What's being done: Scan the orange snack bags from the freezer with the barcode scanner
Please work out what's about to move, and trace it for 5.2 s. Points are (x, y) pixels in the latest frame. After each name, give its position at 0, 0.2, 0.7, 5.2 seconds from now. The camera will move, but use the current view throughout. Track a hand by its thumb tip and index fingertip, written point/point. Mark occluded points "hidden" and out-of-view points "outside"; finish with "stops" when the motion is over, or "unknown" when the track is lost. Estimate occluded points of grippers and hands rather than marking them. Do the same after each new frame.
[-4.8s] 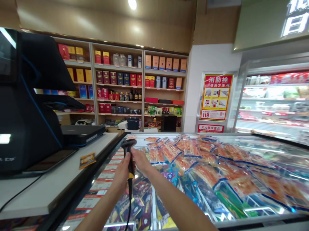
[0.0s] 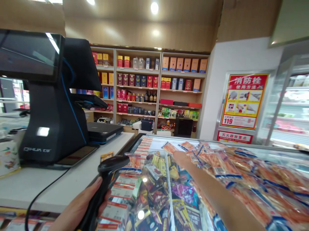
black and yellow barcode scanner: (106, 180) (113, 179) (175, 168) (227, 199)
orange snack bag with blue trim: (172, 151) (178, 159) hidden (147, 165)
left hand: (105, 178)/(111, 192) (115, 173)/(121, 187) (176, 165)/(179, 173) (150, 159)/(149, 154)

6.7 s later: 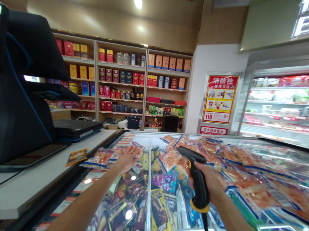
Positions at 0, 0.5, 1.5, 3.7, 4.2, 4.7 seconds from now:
black and yellow barcode scanner: (196, 172) (205, 171) (202, 172) (172, 162) (205, 158) (221, 166)
orange snack bag with blue trim: (169, 160) (169, 160) (164, 175) (82, 175) (77, 190) (77, 190)
left hand: (138, 157)/(140, 150) (153, 152)/(150, 146) (175, 181)/(173, 162) (87, 164)/(77, 165) (138, 155)/(134, 145) (193, 157)/(191, 159)
right hand: (194, 163)/(189, 169) (203, 162)/(198, 169) (202, 163)/(197, 165) (169, 153)/(169, 159) (203, 149)/(202, 155) (219, 156)/(219, 162)

